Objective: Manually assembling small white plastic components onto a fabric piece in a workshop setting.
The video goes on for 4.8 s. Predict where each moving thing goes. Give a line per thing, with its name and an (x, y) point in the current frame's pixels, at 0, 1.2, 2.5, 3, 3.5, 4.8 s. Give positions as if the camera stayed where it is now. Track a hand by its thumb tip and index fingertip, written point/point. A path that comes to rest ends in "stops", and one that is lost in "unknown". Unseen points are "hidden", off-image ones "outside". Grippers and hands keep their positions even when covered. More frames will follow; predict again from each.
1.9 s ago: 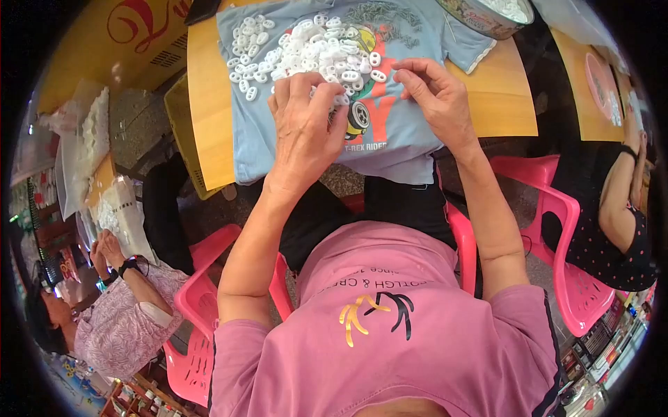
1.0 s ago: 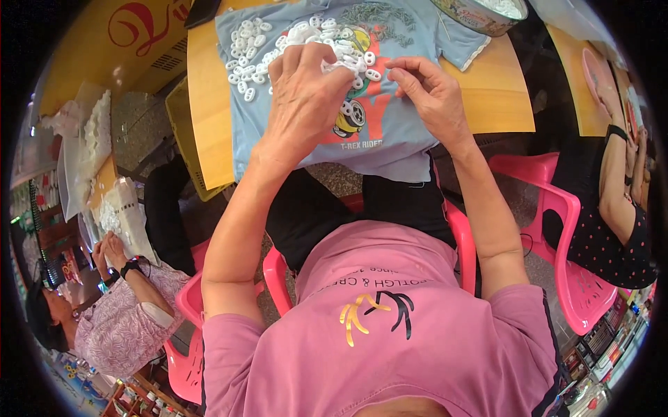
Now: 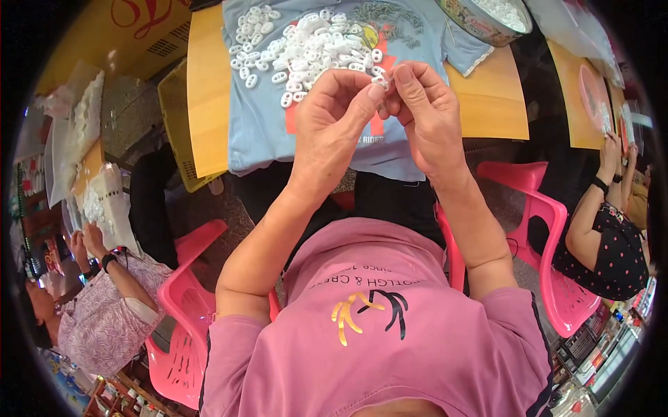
white oval plastic piece: (380, 83) (372, 82) (343, 129) (317, 119) (332, 108) (351, 103)
small metal spring: (390, 76) (377, 81) (349, 129) hidden hidden hidden
white oval plastic piece: hidden hidden (348, 101) (343, 107) (356, 95) (367, 91)
left hand: (380, 86)/(375, 85) (375, 92)/(366, 87) (342, 137)/(339, 132) (316, 126)/(314, 122) (329, 115)/(331, 108) (351, 107)/(349, 108)
right hand: (405, 72)/(389, 74) (386, 77)/(380, 76) (358, 123)/(358, 126) (351, 107)/(353, 97) (366, 104)/(351, 82) (380, 97)/(369, 81)

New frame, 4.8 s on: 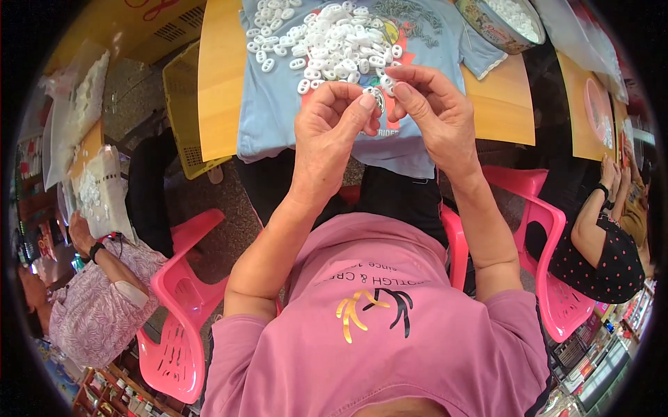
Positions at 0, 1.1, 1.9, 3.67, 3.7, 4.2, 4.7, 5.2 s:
white oval plastic piece: (371, 93) (369, 89) (349, 122) hidden hidden hidden hidden hidden
white oval plastic piece: (387, 82) (375, 84) (347, 119) hidden hidden hidden hidden hidden
white oval plastic piece: hidden hidden hidden (358, 67) (360, 69) (380, 71) (380, 85) (379, 97)
left hand: (370, 97)/(367, 98) (372, 95)/(368, 94) (354, 127)/(377, 121) (350, 71)/(350, 68) (355, 71)/(353, 69) (379, 77)/(372, 71) (379, 95)/(381, 87) (378, 99)/(376, 96)
right hand: (399, 90)/(389, 73) (388, 93)/(378, 76) (360, 122)/(365, 63) (379, 69)/(368, 59) (379, 68)/(369, 58) (393, 77)/(385, 69) (393, 89)/(390, 83) (420, 41)/(421, 36)

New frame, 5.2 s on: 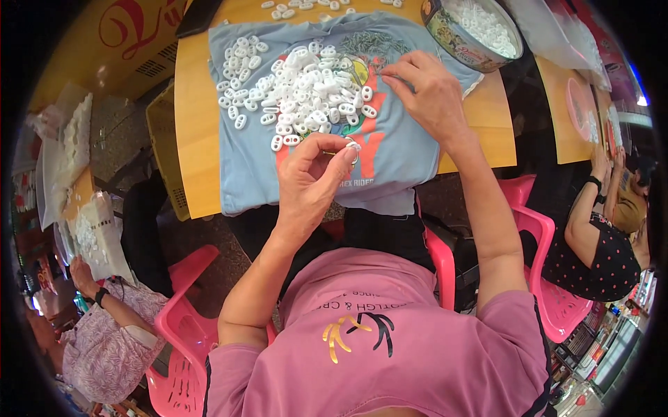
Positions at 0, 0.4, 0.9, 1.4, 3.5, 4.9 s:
white oval plastic piece: (353, 148) (348, 142) (344, 140) (346, 134) (355, 151) (356, 157)
small metal spring: hidden hidden hidden (384, 91) (365, 140) (363, 156)
left hand: (352, 152)/(350, 147) (344, 144)/(344, 140) (340, 143)/(340, 140) (343, 138)/(344, 137) (350, 153)/(352, 152) (354, 161)/(354, 158)
right hand: (393, 77)/(394, 71) (390, 75)/(385, 68) (387, 71)/(386, 62) (396, 89)/(385, 81) (374, 137)/(362, 138) (369, 153)/(374, 149)

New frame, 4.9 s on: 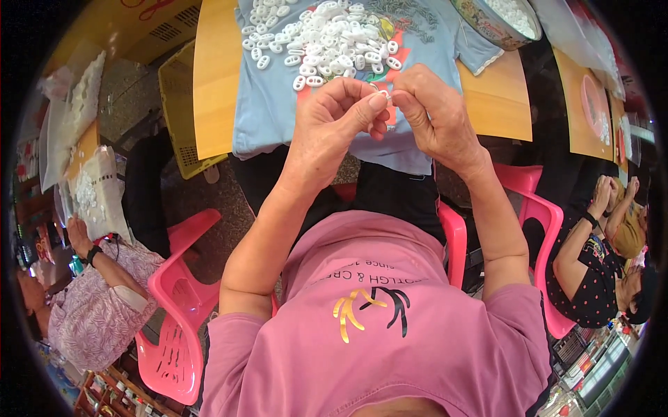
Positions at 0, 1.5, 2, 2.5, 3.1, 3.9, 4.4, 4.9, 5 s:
white oval plastic piece: (384, 96) (322, 108) (337, 88) (366, 89) (359, 78) (361, 79) (363, 81) (357, 104) (354, 106)
white oval plastic piece: hidden (335, 83) (364, 76) (382, 70) (378, 66) (370, 72) (369, 74) (360, 101) (355, 103)
left hand: (382, 97)/(381, 98) (318, 110)/(320, 109) (332, 91)/(336, 91) (360, 90)/(361, 91) (358, 81)/(358, 83) (360, 83)/(359, 86) (361, 87)/(359, 84) (361, 111)/(385, 93) (356, 114)/(381, 99)
right hand: (398, 93)/(401, 92) (351, 86)/(344, 75) (378, 74)/(358, 64) (396, 80)/(385, 62) (392, 75)/(388, 61) (385, 81)/(381, 68) (383, 82)/(380, 72) (377, 106)/(371, 62) (374, 109)/(367, 63)

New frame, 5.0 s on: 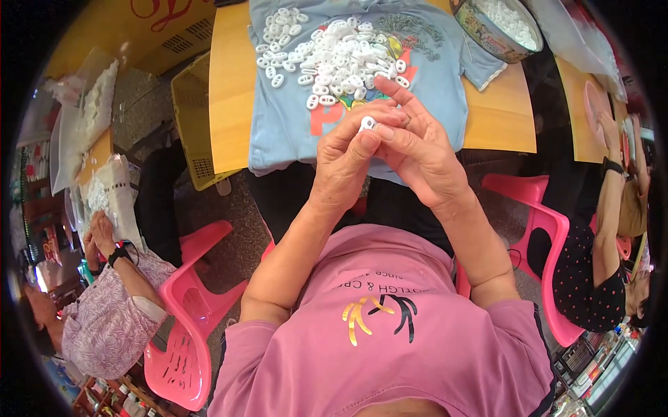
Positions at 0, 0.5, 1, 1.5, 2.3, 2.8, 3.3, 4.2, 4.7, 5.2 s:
white oval plastic piece: (367, 125) (347, 125) hidden hidden hidden hidden hidden hidden hidden hidden
white oval plastic piece: (368, 123) (348, 122) hidden hidden hidden hidden hidden hidden hidden hidden
white oval plastic piece: hidden hidden hidden hidden (391, 89) (393, 103) (390, 106) (390, 111) (390, 114) (395, 117)
left hand: (370, 134)/(393, 118) (349, 129)/(359, 106) (189, 115)/(169, 109) (319, 107)/(315, 86) (381, 103)/(388, 89) (389, 108)/(391, 102) (387, 110)/(388, 105) (386, 115)/(388, 110) (387, 116)/(388, 111) (390, 120)/(392, 112)
right hand: (386, 129)/(379, 83) (380, 132)/(372, 91) (409, 78)/(406, 69) (371, 86)/(370, 76) (401, 89)/(393, 96) (405, 110)/(408, 101) (452, 61)/(447, 53) (462, 82)/(458, 76) (444, 77)/(446, 72) (451, 77)/(449, 75)

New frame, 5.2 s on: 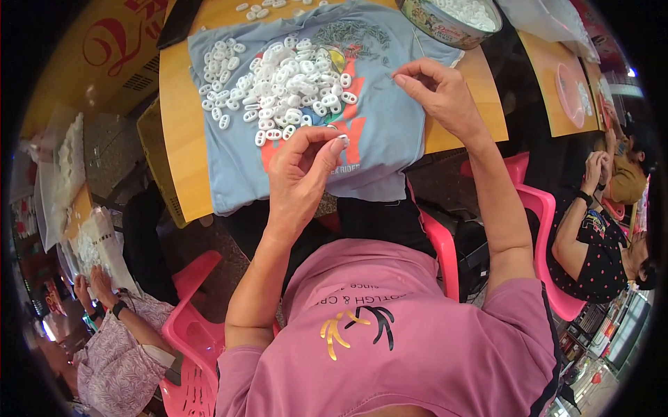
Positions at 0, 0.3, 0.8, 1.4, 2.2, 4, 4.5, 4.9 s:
white oval plastic piece: (343, 140) (343, 141) (353, 121) (356, 122) (349, 121) (348, 145) (345, 152) (346, 171)
small metal spring: (391, 76) (393, 81) (373, 107) (364, 116) (358, 117) (356, 144) (349, 152) (352, 170)
left hand: (339, 144)/(340, 134) (338, 144)/(339, 136) (349, 126)/(352, 116) (352, 129)/(352, 119) (346, 129)/(345, 117) (346, 148)/(346, 142) (346, 158)/(342, 154) (344, 175)/(343, 170)
right hand: (402, 80)/(400, 77) (399, 87)/(398, 83) (387, 98)/(373, 99) (377, 110)/(368, 106) (372, 114)/(364, 109) (367, 141)/(365, 132) (358, 152)/(362, 146) (359, 172)/(365, 168)

